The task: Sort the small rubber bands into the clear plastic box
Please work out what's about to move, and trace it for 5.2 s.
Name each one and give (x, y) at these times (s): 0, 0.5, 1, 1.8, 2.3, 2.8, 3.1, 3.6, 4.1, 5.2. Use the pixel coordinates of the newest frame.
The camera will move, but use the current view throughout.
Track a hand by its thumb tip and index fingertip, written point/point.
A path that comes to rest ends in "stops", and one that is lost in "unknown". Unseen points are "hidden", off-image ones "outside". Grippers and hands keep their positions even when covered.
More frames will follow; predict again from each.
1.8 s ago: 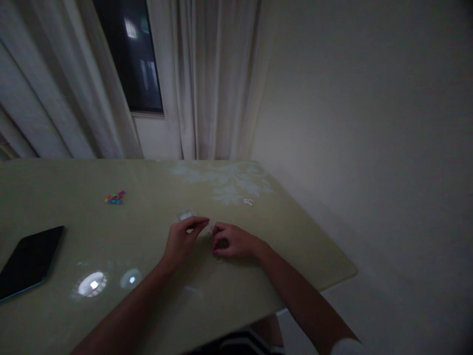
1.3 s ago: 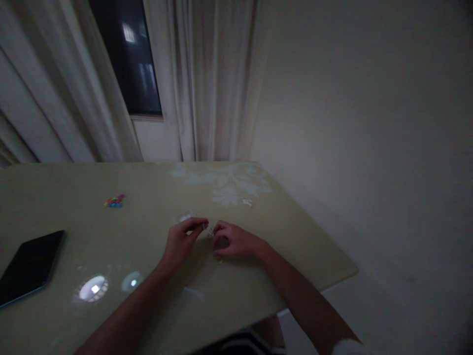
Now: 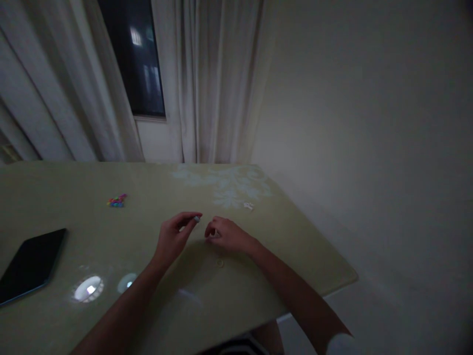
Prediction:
bunch of light blue rubber bands: (197, 219) (197, 220) (205, 227) (200, 223) (203, 226) (203, 224) (202, 224) (203, 228) (207, 231) (204, 235)
left hand: (198, 219)/(200, 216) (198, 220)/(200, 218) (206, 226)/(206, 225) (201, 222)/(201, 219) (205, 226)/(205, 222) (204, 224)/(204, 223) (203, 224)/(204, 223) (204, 227)/(205, 225) (209, 230)/(209, 227) (204, 234)/(206, 232)
right hand: (207, 240)/(206, 238) (206, 240)/(208, 240) (206, 226)/(208, 228) (210, 245)/(209, 242) (210, 221)/(211, 227) (209, 229)/(212, 229) (218, 250)/(215, 247) (216, 232)/(216, 231) (211, 229)/(212, 231) (228, 253)/(226, 253)

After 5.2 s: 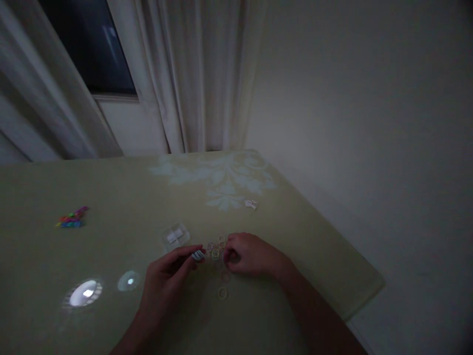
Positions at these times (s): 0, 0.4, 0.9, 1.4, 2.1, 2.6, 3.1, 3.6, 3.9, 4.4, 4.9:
bunch of light blue rubber bands: (198, 255) (201, 259) (201, 263) (199, 259) (201, 262) (200, 260) (203, 262) (194, 254) (193, 255) (199, 257) (169, 241)
left hand: (198, 255)/(201, 250) (202, 260)/(203, 260) (202, 264)/(207, 260) (200, 260)/(203, 257) (199, 263)/(205, 259) (201, 260)/(205, 258) (206, 262)/(210, 256) (199, 254)/(199, 249) (198, 253)/(200, 251) (201, 258)/(205, 255) (165, 243)/(171, 238)
right hand: (231, 267)/(229, 267) (217, 263)/(218, 260) (208, 274)/(210, 270) (221, 264)/(218, 264) (216, 265)/(217, 262) (219, 259)/(220, 257) (209, 264)/(215, 265) (221, 243)/(220, 244) (223, 261)/(221, 259) (205, 269)/(207, 250) (202, 264)/(202, 246)

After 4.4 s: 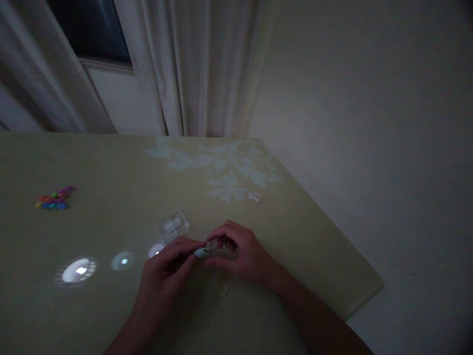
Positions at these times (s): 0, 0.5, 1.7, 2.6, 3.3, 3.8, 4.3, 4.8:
bunch of light blue rubber bands: (200, 252) (166, 232) hidden (167, 234) stops
bunch of pale pink rubber bands: hidden hidden hidden (208, 248) (195, 246) (203, 255) (196, 245) (195, 245)
left hand: (201, 252)/(206, 248) (162, 233)/(169, 228) (172, 242)/(185, 234) (200, 257)/(207, 249) (193, 246)/(196, 242) (198, 253)/(205, 252) (197, 247)/(198, 243) (197, 245)/(196, 244)
right hand: (205, 263)/(208, 243) (203, 258)/(203, 239) (204, 255)/(204, 252) (207, 256)/(209, 255) (210, 264)/(211, 259) (208, 260)/(211, 261) (215, 237)/(215, 235) (216, 238)/(215, 238)

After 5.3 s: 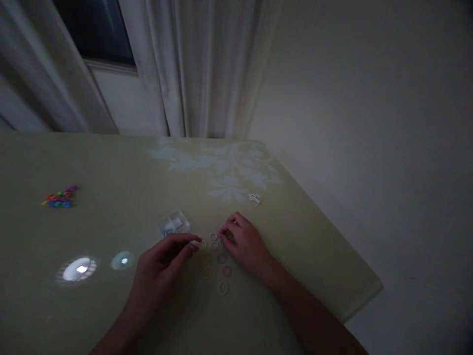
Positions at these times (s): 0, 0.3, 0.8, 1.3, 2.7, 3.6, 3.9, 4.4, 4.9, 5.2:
bunch of pale pink rubber bands: (195, 244) (193, 245) (198, 249) (205, 257) (202, 250) (204, 254) (198, 250) (189, 244) stops
left hand: (196, 244)/(197, 242) (196, 244)/(197, 242) (198, 247)/(201, 245) (205, 254)/(209, 254) (203, 250)/(204, 253) (200, 254)/(205, 253) (200, 249)/(201, 246) (192, 242)/(191, 240) (193, 241)/(191, 241) (196, 243)/(193, 242)
right hand: (221, 236)/(219, 235) (214, 244)/(212, 240) (219, 245)/(220, 242) (216, 251)/(214, 248) (220, 240)/(219, 238) (211, 251)/(211, 255) (220, 247)/(221, 245) (204, 277)/(205, 266) (232, 225)/(229, 225) (229, 229)/(225, 228)

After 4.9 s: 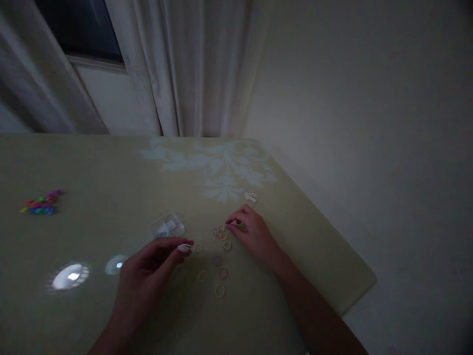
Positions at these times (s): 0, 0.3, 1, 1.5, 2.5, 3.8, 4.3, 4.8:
bunch of pale pink rubber bands: (184, 248) (186, 248) (190, 252) (201, 261) (169, 228) (176, 230) stops
bunch of yellow rubber bands: (198, 246) (198, 246) (198, 246) (198, 246) (198, 246) (199, 254) (197, 255) (199, 262)
left hand: (188, 244)/(186, 244) (191, 246)/(188, 245) (193, 249)/(195, 248) (193, 261)/(202, 257) (163, 234)/(164, 227) (192, 260)/(199, 264) (193, 256)/(202, 253) (197, 260)/(198, 263)
right hand: (228, 225)/(226, 225) (225, 229)/(221, 228) (226, 229)/(227, 231) (208, 253)/(212, 258) (212, 236)/(214, 238) (229, 254)/(227, 254) (229, 249)/(229, 249) (217, 253)/(217, 252)

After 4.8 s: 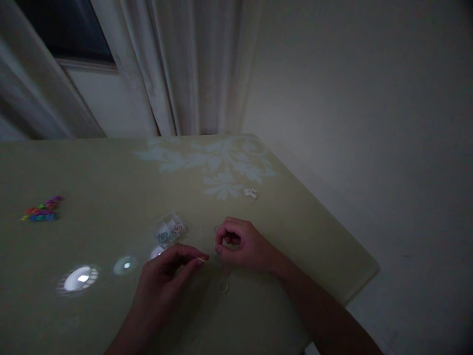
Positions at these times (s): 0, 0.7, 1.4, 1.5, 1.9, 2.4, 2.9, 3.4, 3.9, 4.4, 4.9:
bunch of yellow rubber bands: (201, 259) (201, 263) (192, 252) (194, 253) (198, 262) (192, 256) (190, 252) (192, 254) (196, 258) (197, 260) (193, 254)
yellow rubber band: hidden hidden (208, 273) (205, 262) (204, 253) (192, 249) (192, 251) (193, 252) (195, 259) (197, 260) (193, 254)
left hand: (200, 257)/(201, 260) (204, 257)/(207, 248) (196, 248)/(196, 246) (196, 250)/(194, 251) (203, 254)/(203, 246) (199, 251)/(192, 249) (197, 248)/(203, 241) (196, 250)/(195, 248) (200, 254)/(193, 259) (201, 255)/(199, 256) (198, 250)/(197, 250)
right hand: (219, 250)/(219, 248) (207, 264)/(211, 261) (208, 279)/(211, 272) (207, 272)/(209, 267) (206, 257)/(210, 257) (229, 227)/(230, 227) (226, 237)/(226, 238) (226, 237)/(227, 239) (220, 243)/(222, 241) (210, 266)/(212, 259) (225, 288)/(223, 289)

